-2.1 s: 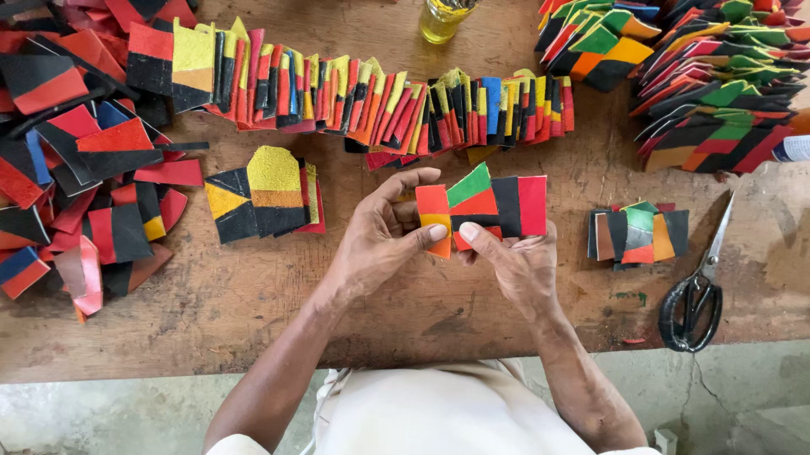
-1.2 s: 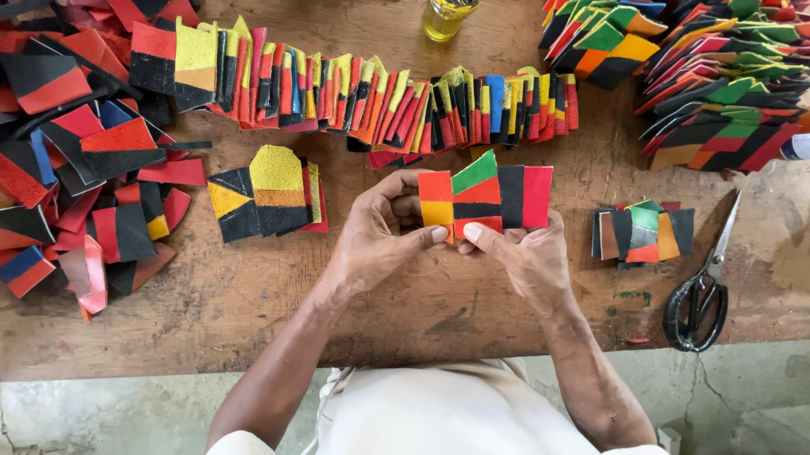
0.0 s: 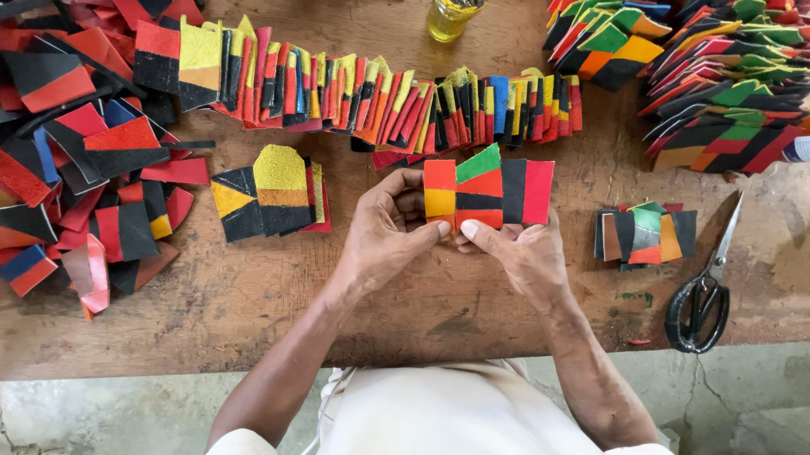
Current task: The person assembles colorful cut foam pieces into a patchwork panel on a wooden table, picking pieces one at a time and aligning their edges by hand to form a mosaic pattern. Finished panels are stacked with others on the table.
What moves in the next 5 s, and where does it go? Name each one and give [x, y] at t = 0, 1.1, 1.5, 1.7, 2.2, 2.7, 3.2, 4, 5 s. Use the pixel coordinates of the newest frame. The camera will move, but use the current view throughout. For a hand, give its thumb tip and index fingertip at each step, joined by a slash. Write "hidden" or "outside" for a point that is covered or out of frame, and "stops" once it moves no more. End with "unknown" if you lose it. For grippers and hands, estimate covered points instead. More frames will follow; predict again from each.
patchwork panel with green peak and orange, black and red stripes: [487, 192] [489, 190] [496, 186] [493, 195] [490, 236] [661, 250] [632, 224] stops
patchwork piece with green strip and yellow, black and red blocks: hidden hidden hidden hidden hidden hidden hidden [533, 109] [544, 129]
left hand: [447, 225]/[441, 179] [443, 216]/[447, 200] [440, 213]/[446, 199] [444, 212]/[451, 201] [444, 229]/[448, 222] [561, 291]/[570, 216] [514, 247]/[551, 212] [533, 131]/[535, 78] [530, 104]/[572, 54]
right hand: [470, 223]/[470, 204] [471, 215]/[469, 200] [469, 208]/[465, 193] [461, 213]/[458, 201] [490, 238]/[504, 211] [638, 248]/[669, 221] [580, 226]/[626, 199] [553, 108]/[541, 99] [568, 123]/[570, 109]

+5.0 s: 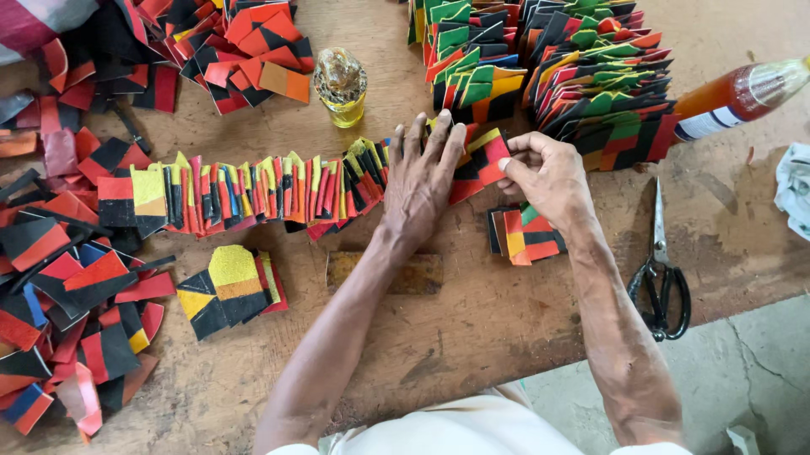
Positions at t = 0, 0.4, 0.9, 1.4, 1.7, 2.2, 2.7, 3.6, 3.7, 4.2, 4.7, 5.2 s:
patchwork piece with green strip and yellow, black and red blocks: [480, 163] [501, 155] [430, 233] [407, 269] [410, 267] [428, 270] [429, 270] [424, 275] [424, 282] stops
small yellow and black piece: hidden hidden [459, 259] [425, 293] [428, 293] [439, 298] [450, 308] [384, 298] [376, 296] [339, 290] [333, 294] [332, 296]
left hand: [455, 148]/[473, 101] [453, 142]/[464, 89] [359, 215]/[374, 206] [396, 295]/[390, 262] [412, 301]/[391, 265] [427, 318]/[425, 284] [440, 328]/[437, 310] [394, 318]/[381, 270] [381, 327]/[369, 268] [419, 320]/[409, 273] [419, 320]/[413, 278] [421, 323]/[413, 280]
right hand: [497, 154]/[497, 141] [525, 153]/[525, 139] [481, 274]/[483, 261] [440, 291]/[414, 267] [430, 285]/[417, 241] [433, 270]/[436, 253] [434, 282]/[439, 251] [449, 276]/[452, 253] [453, 285]/[461, 260] [478, 281]/[476, 239] [476, 293]/[475, 251] [489, 261]/[475, 238]

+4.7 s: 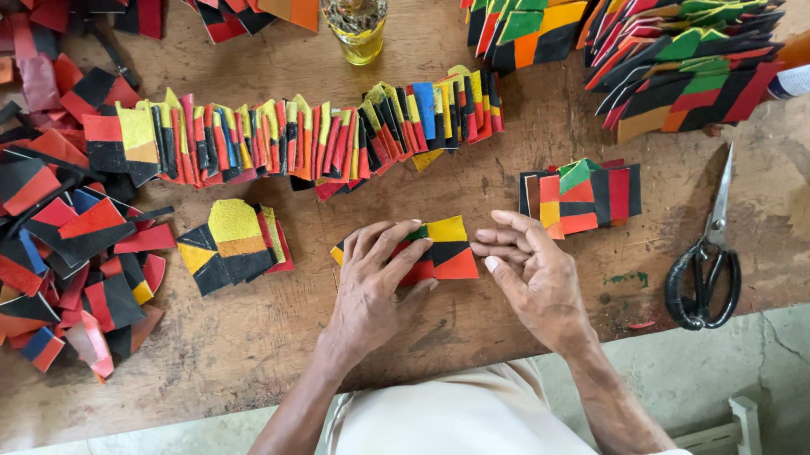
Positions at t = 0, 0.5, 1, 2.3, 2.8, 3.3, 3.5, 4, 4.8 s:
small yellow and black piece: [342, 253] [341, 254] hidden [398, 263] stops
left hand: [430, 284]/[427, 242] [431, 287]/[427, 244] [419, 293]/[404, 229] [403, 294]/[382, 226] [402, 295]/[381, 223] [403, 309]/[369, 224] [383, 307]/[341, 221] [402, 293]/[377, 226] [405, 311]/[377, 225]
right hand: [493, 260]/[496, 216] [510, 231]/[498, 205] [442, 278]/[431, 231] [440, 282]/[418, 237] stops

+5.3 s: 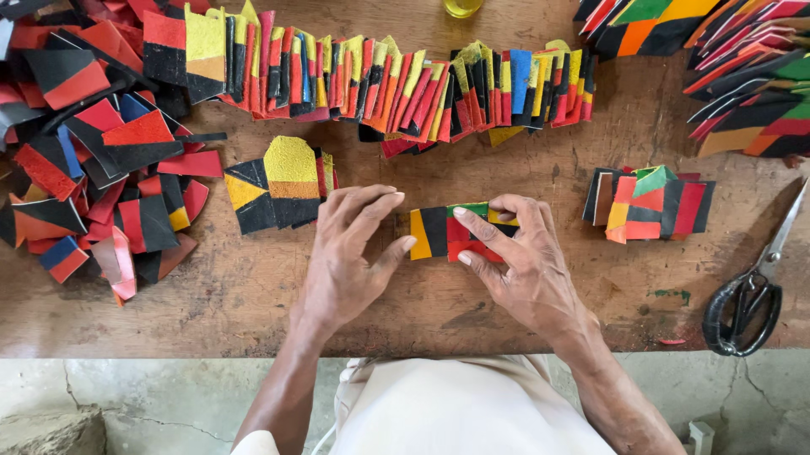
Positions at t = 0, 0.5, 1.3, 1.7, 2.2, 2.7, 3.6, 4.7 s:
patchwork piece with green strip and yellow, black and red blocks: [482, 233] [481, 231] [498, 232] [503, 237] [502, 236] [502, 237] [508, 232] [508, 242]
small yellow and black piece: [428, 233] [433, 228] [443, 213] [452, 226] [447, 220] [447, 227] [452, 221] [451, 228]
left hand: [409, 245]/[398, 194] [432, 239]/[430, 202] [464, 222]/[456, 197] [464, 224]/[467, 193] [459, 211]/[463, 188] [461, 218]/[464, 200] [462, 217]/[469, 197] [462, 223]/[466, 204]
right hand: [463, 262]/[459, 213] [463, 245]/[475, 204] [477, 221]/[481, 203] [482, 220]/[486, 207] [483, 215]/[485, 206] [481, 218]/[486, 207] [485, 214]/[490, 200] [479, 230]/[480, 229]

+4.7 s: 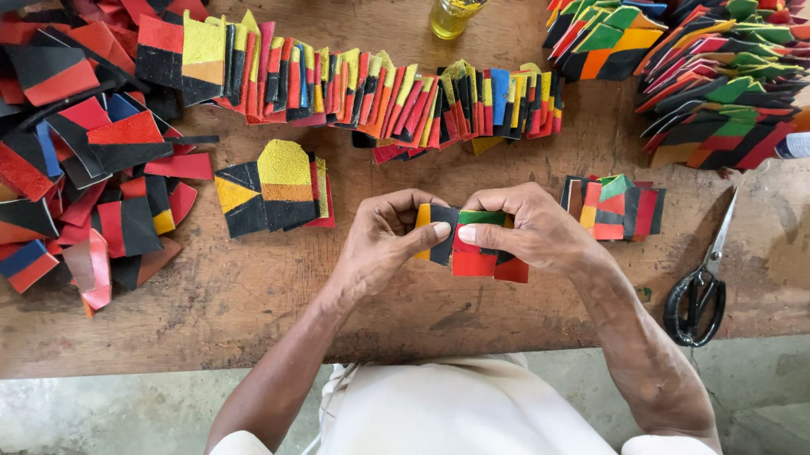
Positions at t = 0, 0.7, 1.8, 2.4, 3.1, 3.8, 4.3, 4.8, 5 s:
patchwork piece with green strip and yellow, black and red blocks: [490, 246] [492, 217] [502, 201] [501, 205] [494, 203] [492, 196] [500, 198] stops
small yellow and black piece: [435, 234] [431, 218] [433, 208] [431, 211] [426, 207] [423, 203] [431, 208] stops
left hand: [446, 230]/[449, 212] [433, 212]/[437, 195] [448, 223]/[450, 185] [450, 220]/[451, 191] [448, 223]/[446, 183] [445, 222]/[444, 184] [450, 218]/[450, 201] [448, 221]/[445, 194] [444, 221]/[441, 191]
right hand: [462, 235]/[462, 236] [491, 216]/[500, 150] [479, 220]/[488, 191] [479, 217]/[487, 195] [474, 219]/[475, 202] [470, 217]/[471, 208] [473, 207]/[474, 198] [475, 216]/[472, 201] [471, 219]/[468, 210]

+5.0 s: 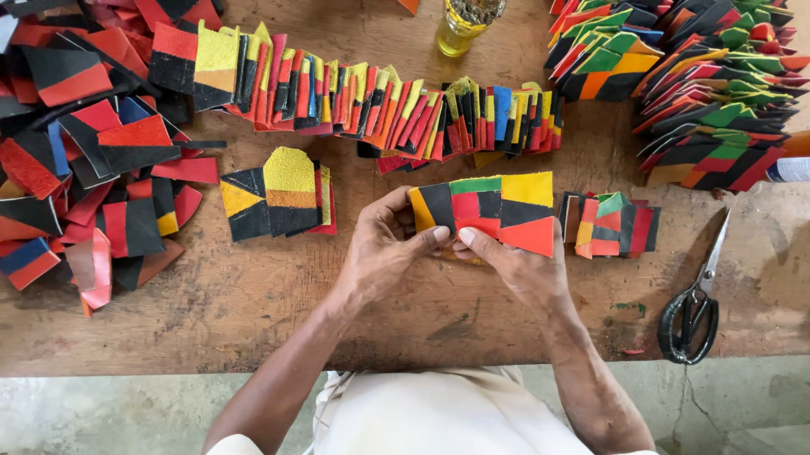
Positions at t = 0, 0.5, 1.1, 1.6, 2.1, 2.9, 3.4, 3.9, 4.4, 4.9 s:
patchwork piece with green strip and yellow, black and red blocks: [502, 215] [503, 242] [667, 253] [628, 224] [667, 226] stops
small yellow and black piece: [432, 212] [435, 249] [578, 250] [561, 220] [599, 218] stops
patchwork piece with green tip, yellow wedge and orange-black end: hidden hidden hidden hidden hidden [524, 131] [480, 187] [434, 225] [445, 240] [490, 235]
small red and yellow piece: hidden hidden hidden hidden hidden hidden [490, 223] [434, 257] [370, 235] [380, 223]
left hand: [443, 232]/[441, 203] [436, 231]/[433, 225] [538, 269]/[536, 225] [519, 262]/[536, 229] [494, 157]/[498, 96] [489, 107]/[527, 51] [431, 122]/[454, 99] [427, 276]/[434, 240] [381, 244]/[373, 223] [391, 241]/[406, 204]
right hand: [469, 231]/[467, 221] [454, 245]/[454, 229] [618, 265]/[643, 246] [581, 233]/[600, 218] [548, 174]/[559, 154] [544, 136]/[550, 114] [510, 240]/[518, 238] [450, 231]/[461, 191] [453, 236]/[461, 221] [493, 244]/[505, 218]

